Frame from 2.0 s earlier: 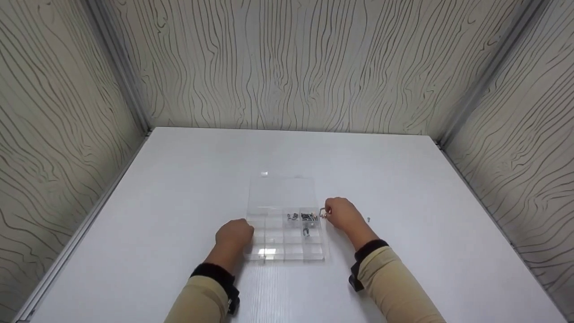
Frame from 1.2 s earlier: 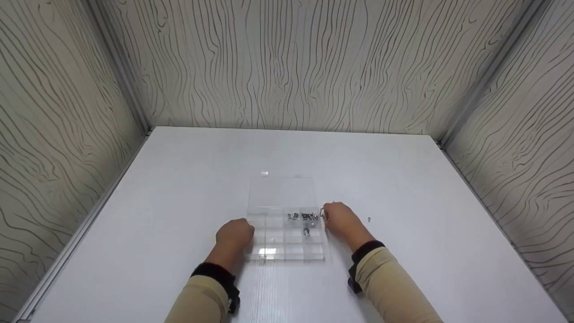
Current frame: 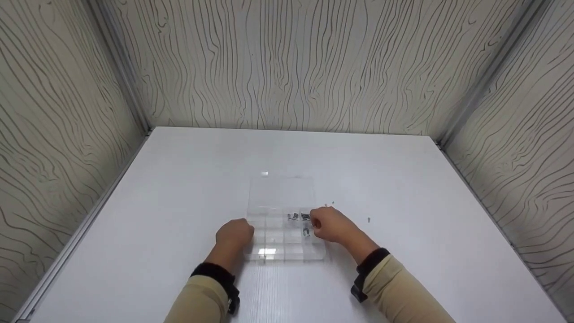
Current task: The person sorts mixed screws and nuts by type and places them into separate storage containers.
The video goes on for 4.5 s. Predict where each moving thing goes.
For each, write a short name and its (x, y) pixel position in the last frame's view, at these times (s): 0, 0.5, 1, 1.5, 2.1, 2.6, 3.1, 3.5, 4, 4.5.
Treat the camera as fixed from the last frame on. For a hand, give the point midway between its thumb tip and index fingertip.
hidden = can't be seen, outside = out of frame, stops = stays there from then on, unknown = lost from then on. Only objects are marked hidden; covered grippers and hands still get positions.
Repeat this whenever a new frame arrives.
left hand: (255, 243) (254, 241) (254, 241) (253, 245) (255, 243) (255, 243) (251, 252) (253, 247) (255, 242) (249, 253)
right hand: (322, 236) (323, 229) (329, 224) (328, 227) (328, 226) (329, 227) (333, 225) (329, 219) (322, 224) (333, 217)

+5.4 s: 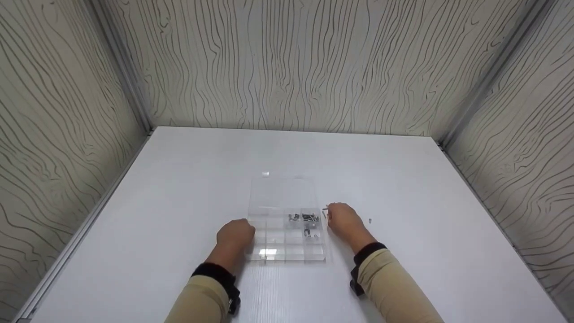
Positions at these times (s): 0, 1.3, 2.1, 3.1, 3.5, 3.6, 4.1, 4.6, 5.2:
long metal screw: (325, 214) hidden (324, 214) (313, 210) (312, 216) hidden hidden hidden hidden
right hand: (337, 226) (326, 217) (331, 224) (323, 221) (322, 224) (325, 223) (357, 214) (378, 219) (377, 218)

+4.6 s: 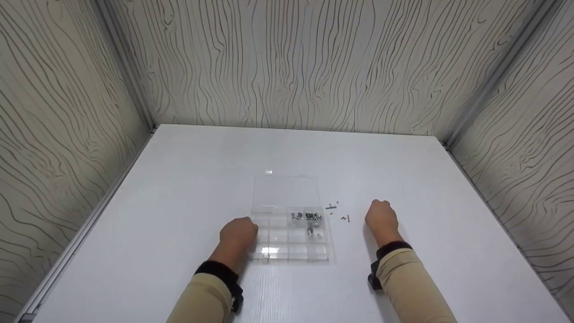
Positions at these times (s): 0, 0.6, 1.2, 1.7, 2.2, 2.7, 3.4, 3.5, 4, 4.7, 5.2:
medium metal screw: (348, 218) (348, 218) hidden hidden hidden hidden (349, 218) (348, 219) (332, 209) hidden hidden
left hand: (259, 240) (255, 250) (254, 251) (253, 251) (253, 251) (259, 238) (257, 246) stops
right hand: (381, 219) (380, 218) (351, 218) (327, 229) (326, 226) (347, 211) (359, 225) (359, 225) (340, 215) (332, 214) (351, 219)

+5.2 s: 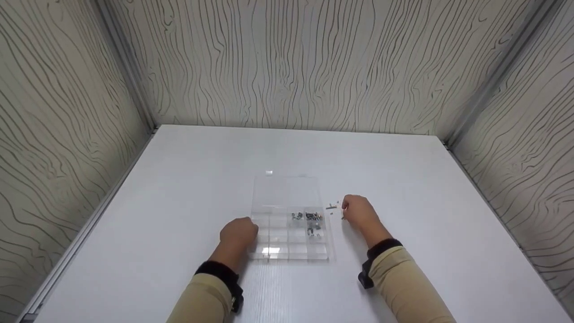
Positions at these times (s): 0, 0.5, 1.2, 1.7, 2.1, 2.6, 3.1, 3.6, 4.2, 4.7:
right hand: (352, 219) (354, 226) (336, 219) (330, 218) (344, 216) (351, 224) (349, 225) (330, 220) (335, 215) (341, 221)

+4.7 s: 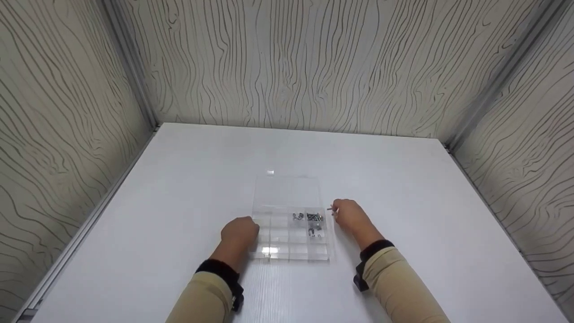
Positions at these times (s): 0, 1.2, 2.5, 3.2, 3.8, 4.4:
long metal bolt: (331, 209) (331, 209) (332, 209) (334, 215) (318, 211) hidden
right hand: (341, 222) (337, 220) (342, 221) (346, 226) (329, 221) (337, 214)

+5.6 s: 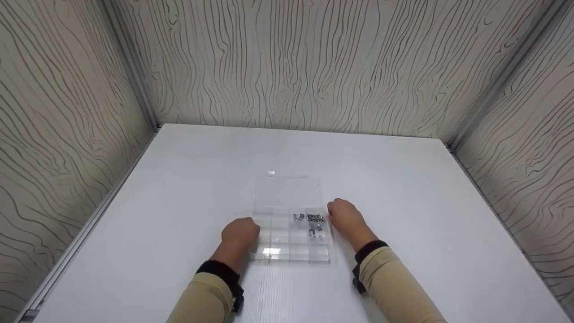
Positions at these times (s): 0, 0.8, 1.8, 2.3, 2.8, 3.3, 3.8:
tiny metal nut: hidden hidden (340, 204) (338, 205) (339, 208) (318, 210) (316, 213)
right hand: (338, 224) (327, 220) (352, 210) (348, 215) (349, 220) (327, 219) (324, 221)

